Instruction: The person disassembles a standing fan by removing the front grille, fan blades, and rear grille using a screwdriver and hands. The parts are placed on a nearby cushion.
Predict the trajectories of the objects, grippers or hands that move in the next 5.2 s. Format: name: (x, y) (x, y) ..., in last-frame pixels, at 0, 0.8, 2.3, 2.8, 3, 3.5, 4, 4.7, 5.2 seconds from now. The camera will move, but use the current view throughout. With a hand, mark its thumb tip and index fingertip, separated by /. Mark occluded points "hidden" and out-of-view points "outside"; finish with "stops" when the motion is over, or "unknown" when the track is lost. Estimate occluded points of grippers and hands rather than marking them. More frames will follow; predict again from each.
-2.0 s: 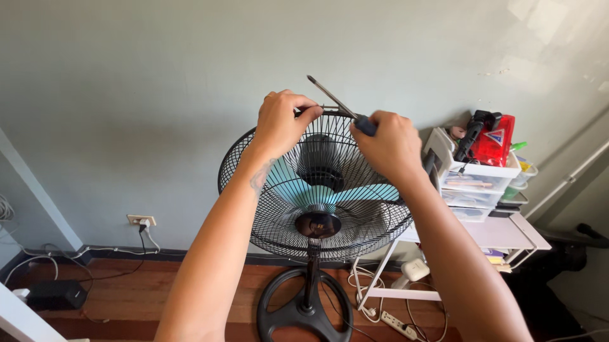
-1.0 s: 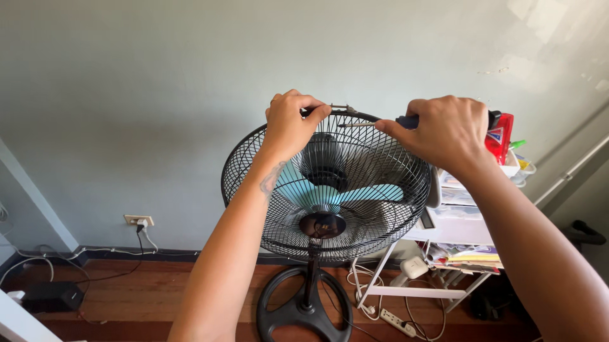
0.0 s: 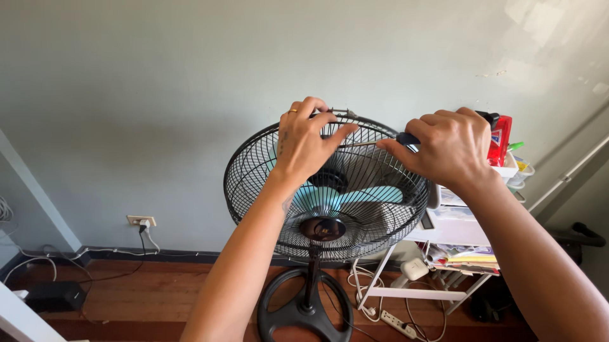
blue-handled screwdriver: (390, 142) (446, 192) outside outside outside outside outside outside outside
front wire fan grille: (322, 209) (317, 205) outside outside outside outside outside stops
left hand: (355, 131)/(331, 123) (347, 126)/(320, 138) outside/(472, 336) outside outside outside outside outside outside
right hand: (380, 145)/(419, 146) (428, 189)/(427, 178) outside outside outside outside outside outside outside

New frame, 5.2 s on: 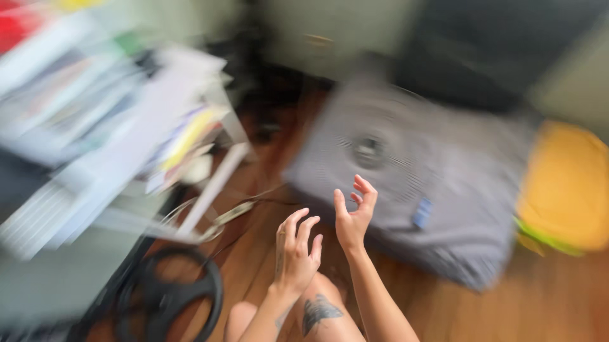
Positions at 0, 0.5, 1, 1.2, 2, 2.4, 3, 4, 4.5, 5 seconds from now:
left hand: (319, 237)/(315, 217) outside outside outside outside outside outside outside outside outside
right hand: (337, 192)/(355, 176) outside outside outside outside outside outside outside outside outside

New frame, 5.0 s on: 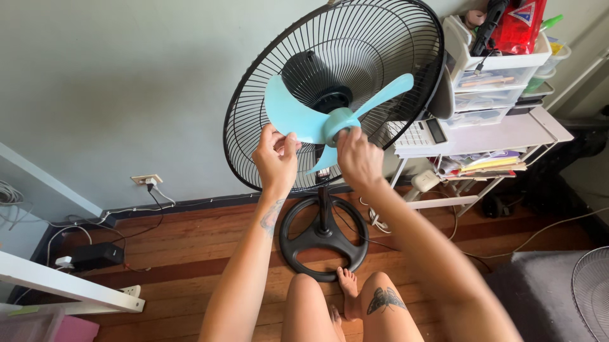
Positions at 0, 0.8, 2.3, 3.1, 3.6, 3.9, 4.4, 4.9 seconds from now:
small grey blade cap: (344, 135) (340, 138) (338, 136) (337, 137) (341, 137) (340, 138) (341, 140) (349, 165)
right hand: (342, 131)/(351, 142) (338, 144)/(353, 135) (343, 132)/(335, 147) (338, 143)/(350, 137) (349, 137)/(332, 147) (337, 146)/(356, 137) (348, 138)/(340, 151) (348, 172)/(347, 170)

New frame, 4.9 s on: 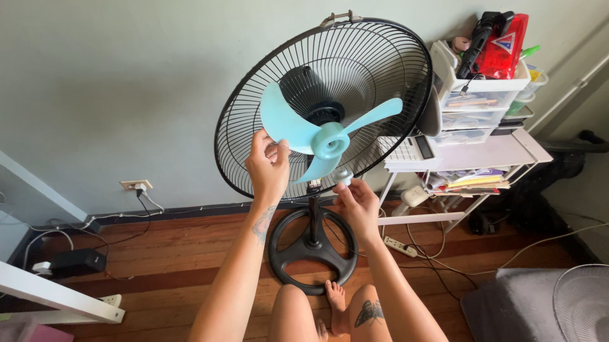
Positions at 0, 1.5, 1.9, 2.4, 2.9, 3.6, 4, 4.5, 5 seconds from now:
small grey blade cap: (343, 177) hidden hidden hidden (294, 153) (297, 153) (297, 151) hidden hidden
left hand: (286, 141)/(276, 130) (313, 141)/(315, 119) (313, 140)/(318, 121) (305, 153)/(307, 136) (316, 160)/(307, 139) (324, 156)/(307, 145) (325, 157)/(308, 143) (297, 135)/(306, 126) (307, 127)/(320, 118)
right hand: (342, 183)/(341, 181) (312, 160)/(335, 122) (312, 161)/(337, 125) (308, 169)/(333, 127) (331, 154)/(338, 122) (328, 152)/(337, 132) (327, 153)/(338, 134) (311, 163)/(346, 139) (299, 151)/(351, 141)

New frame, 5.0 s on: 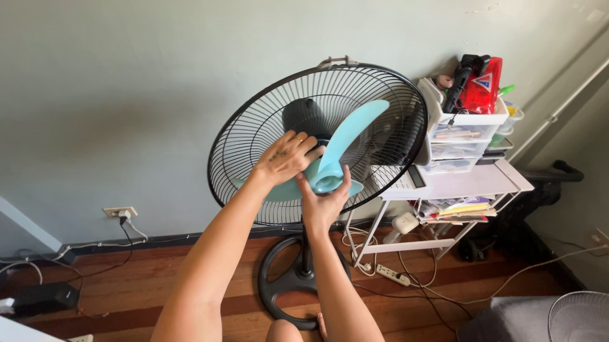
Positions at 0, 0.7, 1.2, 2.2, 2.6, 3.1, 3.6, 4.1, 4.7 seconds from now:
light blue fan blade: (326, 177) (328, 181) (328, 195) (387, 228) (474, 279) outside outside (571, 341) (571, 341)
small grey blade cap: hidden hidden hidden (382, 231) (546, 310) outside outside outside outside
left hand: (305, 153)/(318, 146) (310, 155)/(314, 151) (312, 148)/(313, 146) (365, 234)/(356, 198) (494, 314)/(486, 281) outside/(602, 339) outside outside outside
right hand: (299, 177)/(348, 167) (304, 185)/(346, 172) (301, 204)/(342, 186) (374, 237)/(422, 215) (475, 287)/(541, 291) outside outside outside outside

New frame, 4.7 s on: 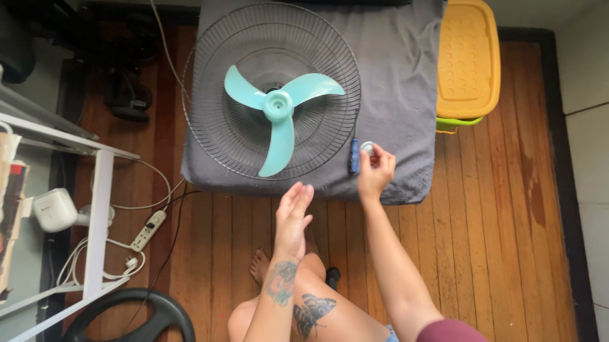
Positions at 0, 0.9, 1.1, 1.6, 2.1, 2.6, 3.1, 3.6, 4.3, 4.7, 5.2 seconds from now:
small grey blade cap: (368, 149) (337, 211) hidden hidden hidden hidden hidden hidden hidden hidden hidden
left hand: (307, 193)/(301, 185) (171, 329)/(154, 320) outside outside outside outside outside outside outside outside outside
right hand: (363, 151)/(372, 146) (184, 254)/(182, 233) outside outside outside outside outside outside outside outside outside

